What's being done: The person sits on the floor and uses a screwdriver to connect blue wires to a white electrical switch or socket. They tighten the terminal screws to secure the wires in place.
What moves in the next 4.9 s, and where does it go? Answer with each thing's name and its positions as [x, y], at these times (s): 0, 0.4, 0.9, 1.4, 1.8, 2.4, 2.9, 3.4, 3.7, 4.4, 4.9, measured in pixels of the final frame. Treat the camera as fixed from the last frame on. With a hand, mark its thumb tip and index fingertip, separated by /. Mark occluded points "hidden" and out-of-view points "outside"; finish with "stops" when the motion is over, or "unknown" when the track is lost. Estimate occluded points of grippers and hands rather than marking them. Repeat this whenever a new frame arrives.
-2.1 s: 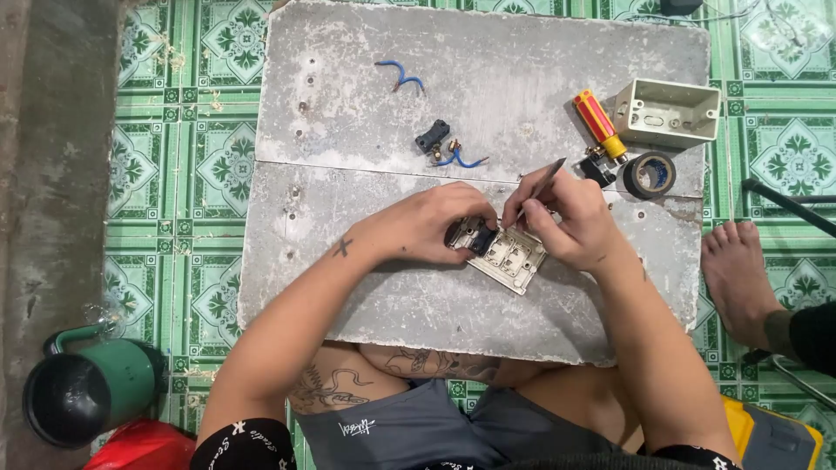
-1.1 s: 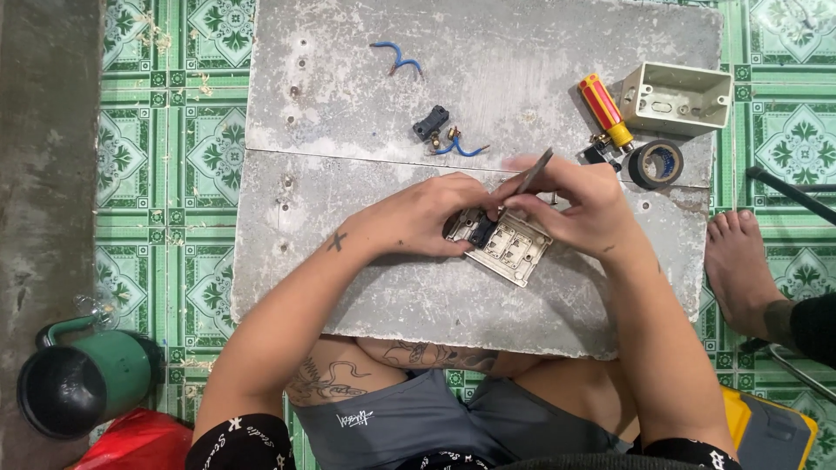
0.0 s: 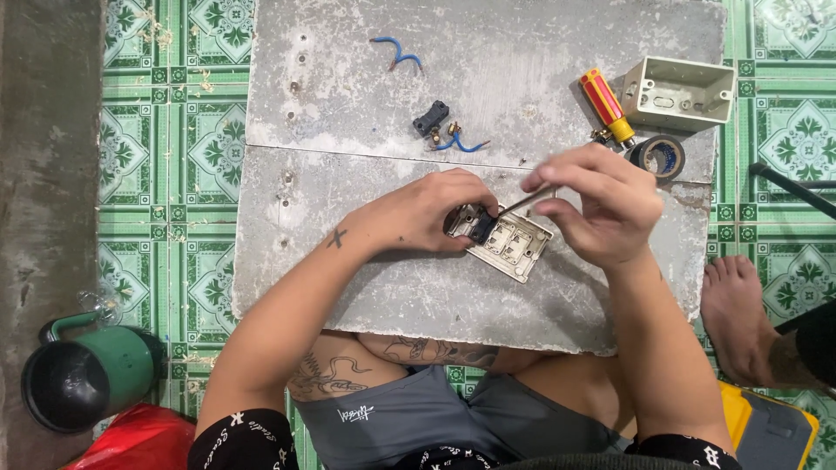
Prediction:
right hand: [527, 202]/[540, 176] [528, 200]/[551, 183] [533, 193]/[555, 185] [530, 191]/[548, 183] [538, 177]/[539, 173] [525, 197]/[536, 176] [525, 191]/[543, 181] [522, 192]/[547, 174] [540, 181]/[548, 150] [528, 189]/[567, 134] [531, 190]/[552, 144]

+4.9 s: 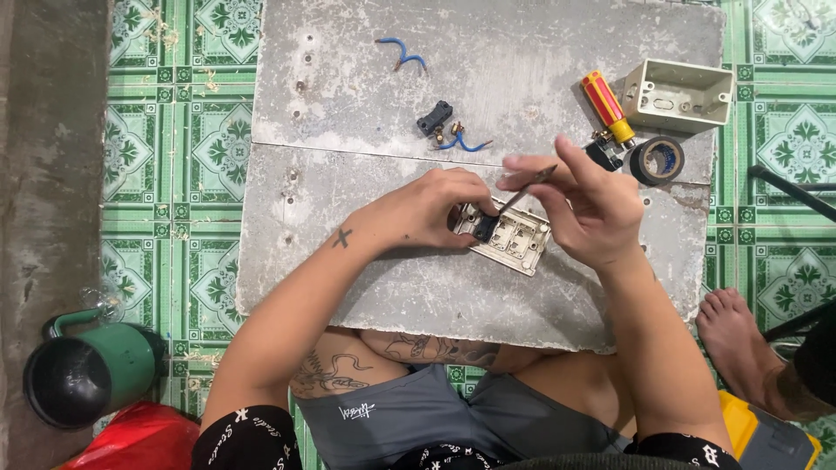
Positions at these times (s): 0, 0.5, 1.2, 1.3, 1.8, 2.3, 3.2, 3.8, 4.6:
metal screwdriver shaft: [528, 188] [535, 193] [537, 194] [543, 191] [571, 191] [610, 208] stops
white switch plate: [503, 236] [503, 235] [504, 235] [504, 235] [505, 234] [503, 236] [502, 236] [494, 215] [495, 215]
left hand: [466, 243]/[485, 218] [466, 241]/[484, 216] [467, 243]/[487, 216] [466, 241]/[487, 216] [470, 240]/[491, 212] [471, 240]/[490, 212] [472, 241]/[491, 212] [467, 229]/[483, 197] [468, 227]/[481, 197]
right hand: [533, 186]/[555, 139] [526, 194]/[521, 176] [528, 189]/[552, 159] [535, 182]/[561, 150] [525, 180]/[516, 171] [509, 219]/[511, 209] [512, 221]/[514, 213] [498, 231]/[495, 223] [500, 226]/[496, 216]

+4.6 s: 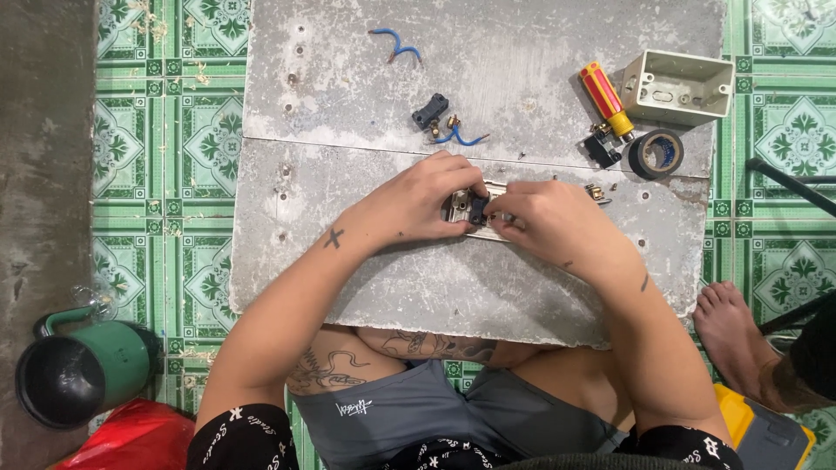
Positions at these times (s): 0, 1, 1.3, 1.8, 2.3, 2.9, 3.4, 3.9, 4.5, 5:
metal screwdriver shaft: [601, 202] [541, 199] [539, 200] [529, 202] [513, 210] [515, 209] [521, 221] [515, 209] [531, 215] [515, 210]
right hand: [497, 223]/[493, 212] [532, 203]/[518, 190] [527, 205]/[512, 192] [511, 205]/[500, 196] [501, 213]/[489, 194] [506, 203]/[504, 194] [495, 224]/[507, 223] [517, 196]/[506, 197] [500, 224]/[512, 206] [505, 209]/[495, 205]

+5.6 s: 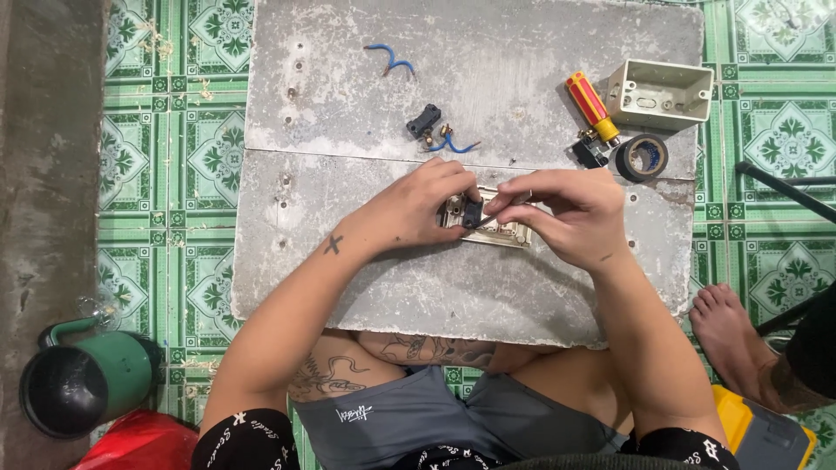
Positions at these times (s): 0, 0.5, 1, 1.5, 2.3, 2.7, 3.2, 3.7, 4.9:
metal screwdriver shaft: [512, 206] [509, 207] [516, 216] [508, 214] [506, 209] [511, 212] [527, 209] [544, 180] [516, 114]
left hand: [455, 234]/[473, 196] [460, 233]/[476, 194] [463, 233]/[480, 194] [460, 235]/[475, 197] [460, 232]/[474, 197] [460, 234]/[473, 197] [466, 235]/[473, 200] [464, 235]/[474, 198] [440, 175]/[449, 161]
right hand: [493, 214]/[501, 194] [521, 197]/[496, 178] [490, 228]/[504, 216] [506, 208]/[492, 196] [503, 203]/[492, 186] [496, 212]/[506, 191] [528, 206]/[560, 188] [545, 172]/[570, 168] [547, 137]/[545, 138]

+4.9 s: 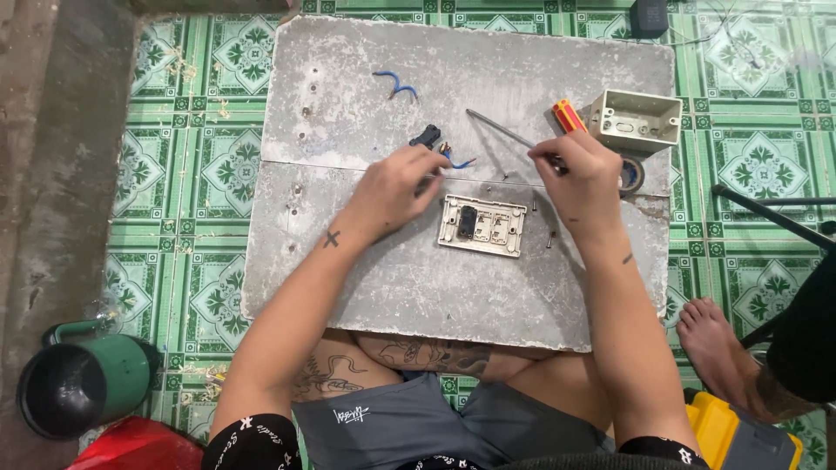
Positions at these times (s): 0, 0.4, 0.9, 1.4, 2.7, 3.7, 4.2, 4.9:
metal screwdriver shaft: [509, 133] [496, 130] [493, 127] [501, 102] stops
short blue wire: [456, 164] [450, 155] [453, 161] [394, 174] [402, 166] stops
left hand: [441, 183]/[450, 171] [430, 167]/[437, 154] [434, 166]/[438, 157] [376, 202]/[381, 194] [301, 235]/[297, 224] [293, 222]/[285, 214] stops
right hand: [536, 151]/[535, 151] [526, 157]/[520, 148] [523, 164]/[516, 152] [589, 238]/[582, 232] [620, 250]/[626, 229] stops

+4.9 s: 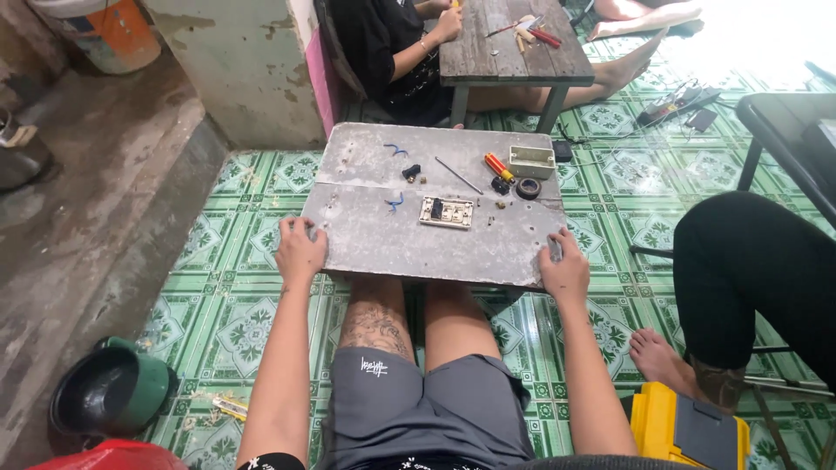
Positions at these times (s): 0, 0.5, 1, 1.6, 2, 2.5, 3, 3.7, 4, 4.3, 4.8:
short blue wire: [395, 202] [395, 202] [395, 202] [395, 202] [395, 202] [395, 202] [395, 202] [395, 202] [400, 323] [475, 301] [464, 319]
low grey table: [438, 195] [436, 198] [434, 201] [418, 237] [420, 271] [426, 306] [429, 318] stops
left hand: [320, 232]/[313, 229] [319, 234]/[314, 229] [320, 238]/[312, 233] [298, 285]/[291, 274] [290, 329]/[284, 320] [283, 375]/[276, 359] [282, 392]/[274, 372] [382, 361]/[365, 352] [364, 338]/[375, 337] [443, 324]/[443, 321] [447, 314]/[454, 312]
right hand: [543, 249]/[547, 237] [539, 251]/[549, 240] [544, 253]/[555, 238] [537, 303]/[562, 275] [555, 343]/[580, 314] [567, 398]/[596, 359] [574, 425]/[614, 376] [532, 381]/[550, 322] [471, 376]/[465, 325] [458, 336]/[439, 304] [458, 320]/[458, 317]

